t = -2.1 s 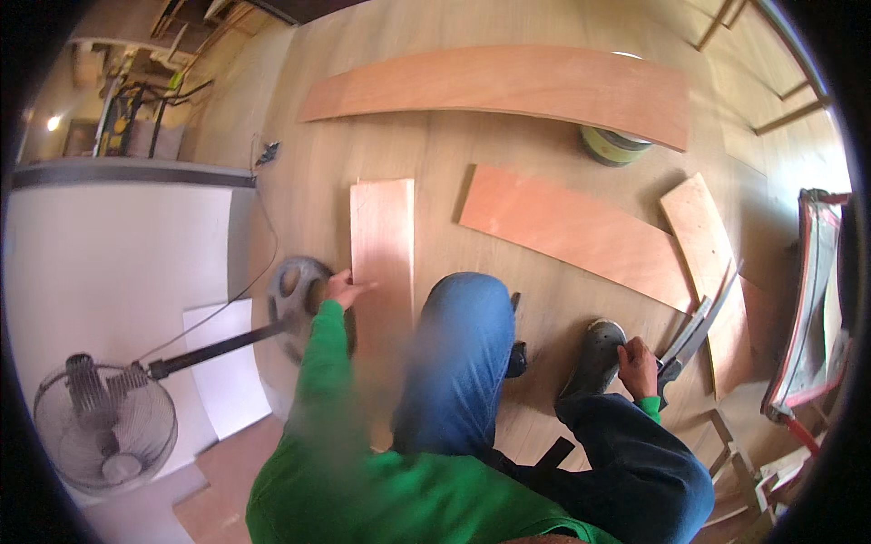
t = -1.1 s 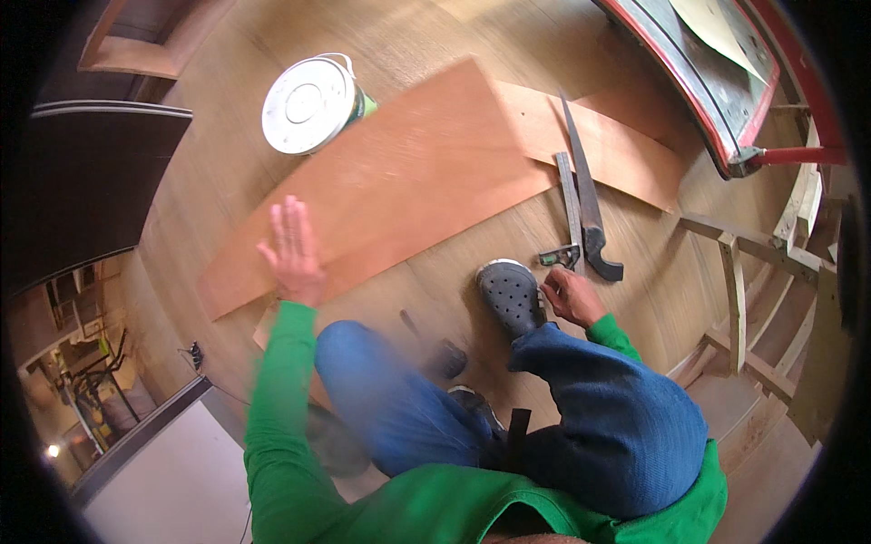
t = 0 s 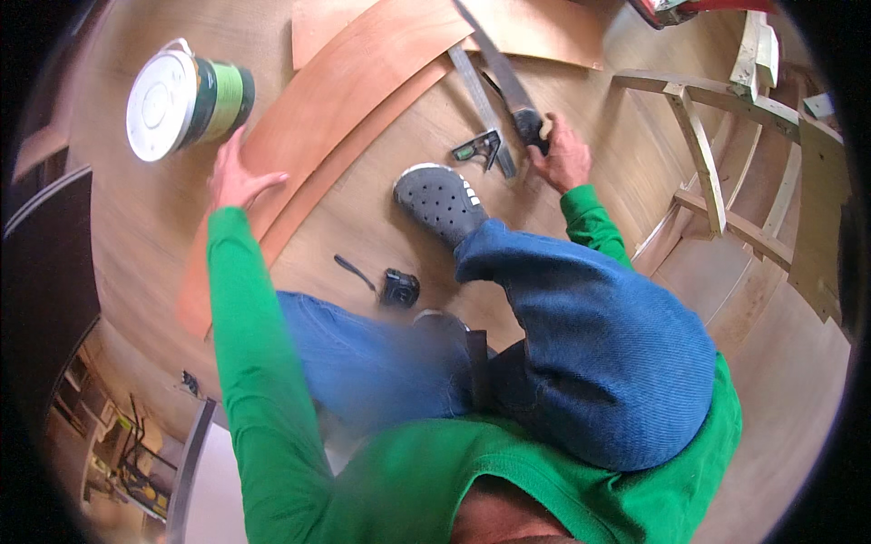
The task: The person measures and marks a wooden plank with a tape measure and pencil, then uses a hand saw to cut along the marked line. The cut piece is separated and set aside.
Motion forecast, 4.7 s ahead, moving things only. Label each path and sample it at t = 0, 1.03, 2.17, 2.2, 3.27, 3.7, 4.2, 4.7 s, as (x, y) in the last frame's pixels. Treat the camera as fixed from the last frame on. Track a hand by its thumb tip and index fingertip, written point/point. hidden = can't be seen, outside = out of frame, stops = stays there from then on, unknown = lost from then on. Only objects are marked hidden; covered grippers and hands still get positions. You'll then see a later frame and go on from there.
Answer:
long plywood plank: (302, 120) (313, 135) stops
hand saw with black handle: (504, 75) (506, 59) (522, 61) stops
black tape measure with green blade: (399, 288) (402, 258) (337, 237) (323, 242) (219, 280) (232, 271) stops
black pencil with yellow end: hidden hidden (396, 153) (404, 138) (487, 3) (329, 93) (315, 144) (301, 158)
left hand: (281, 184)/(241, 129) (426, 272)/(404, 255) (367, 233)/(355, 208) (350, 239)/(342, 213) (238, 252)/(238, 255) stops
right hand: (535, 149)/(550, 118) (533, 80)/(531, 71) (392, 169)/(402, 177) (398, 149)/(407, 157) (467, 13)/(475, 6) (305, 93)/(323, 117) (299, 162)/(279, 141) (275, 150)/(263, 154)

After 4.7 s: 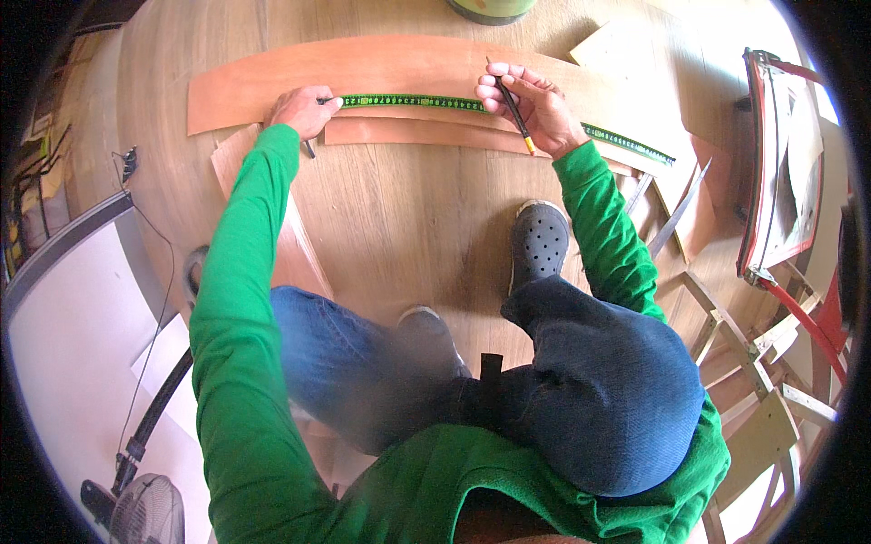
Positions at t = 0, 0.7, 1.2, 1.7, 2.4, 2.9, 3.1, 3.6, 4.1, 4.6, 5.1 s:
long plywood plank: (412, 73) (412, 73) (412, 73) (412, 73) (412, 73) (412, 73) (412, 73) (412, 73) (412, 73) (510, 81) (553, 98)
metal combination square: (636, 197) (636, 197) (636, 197) (636, 197) (636, 197) (636, 197) (636, 197) (636, 197) (627, 238) (660, 290) (589, 154)
black tape measure with green blade: (316, 106) (316, 105) (316, 106) (316, 105) (315, 106) (319, 129) (338, 183) (487, 222) (478, 241) stops
black pencil with yellow end: (512, 109) (498, 69) (498, 80) (497, 80) (495, 78) (571, 131) (616, 225) (622, 281) (612, 231) (633, 282) (581, 146)
left hand: (339, 102)/(328, 104) (339, 102)/(328, 105) (339, 102)/(327, 104) (338, 102)/(327, 104) (339, 101)/(328, 103) (341, 127)/(331, 130) (365, 179)/(366, 176) (470, 220)/(477, 160) (459, 206)/(442, 146) (466, 62)/(433, 29) (583, 86)/(564, 82)
right hand: (505, 79)/(486, 67) (469, 84)/(471, 92) (468, 93)/(470, 91) (470, 93)/(471, 92) (469, 94)/(473, 95) (538, 124)/(534, 115) (596, 208)/(592, 195) (606, 277)/(605, 270) (597, 235)/(600, 244) (617, 286)/(615, 284) (570, 159)/(564, 160)

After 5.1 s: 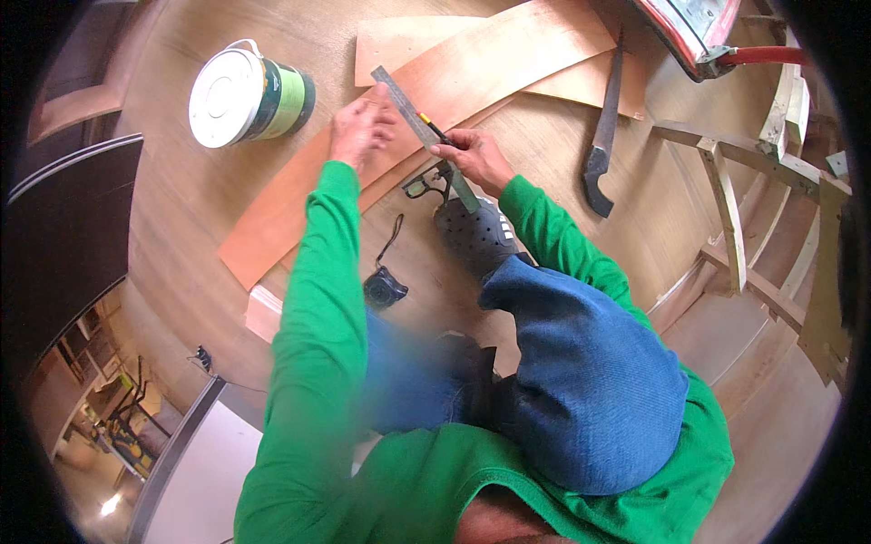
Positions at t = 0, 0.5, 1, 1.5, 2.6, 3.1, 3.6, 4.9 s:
metal combination square: (427, 143) (415, 148) (410, 138) (409, 133) (410, 132) stops
black pencil with yellow end: (437, 132) (443, 162) (436, 143) (438, 142) (440, 143) (432, 92) (406, 85) (451, 141)
left hand: (385, 97)/(378, 105) (392, 117)/(364, 99) (404, 130)/(370, 82) (409, 132)/(372, 81) stops
right hand: (434, 152)/(437, 153) (443, 180)/(451, 179) (437, 164)/(439, 163) (440, 163)/(441, 164) (443, 159)/(445, 161) (422, 90)/(421, 93) (398, 85)/(398, 78) (450, 149)/(450, 146)

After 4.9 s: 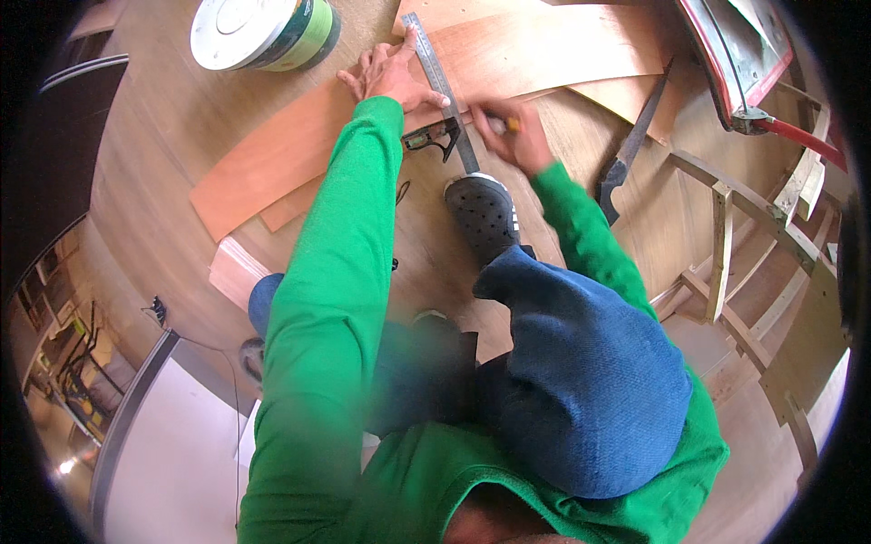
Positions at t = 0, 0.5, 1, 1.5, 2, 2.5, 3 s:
long plywood plank: (403, 83) (403, 83) (403, 83) (403, 83) (387, 104) (291, 0) (346, 4)
hand saw with black handle: (631, 143) (631, 143) (630, 146) (635, 156) (662, 154) (706, 95) outside
metal combination square: (442, 98) (430, 95) (527, 121) (554, 167) stops
black pencil with yellow end: (495, 120) (548, 159) (525, 159) (525, 159) (525, 159) (525, 159) hidden
left hand: (439, 102)/(412, 31) (430, 53)/(386, 18) (520, 56)/(511, 46) (486, 87)/(462, 76) (371, 73)/(340, 82) outside/(226, 1) (263, 23)/(216, 17)
right hand: (479, 125)/(478, 121) (535, 176)/(534, 142) (598, 195)/(615, 197) (604, 208)/(617, 212) (633, 217)/(622, 229) (722, 287)/(667, 299) (530, 9)/(544, 84)

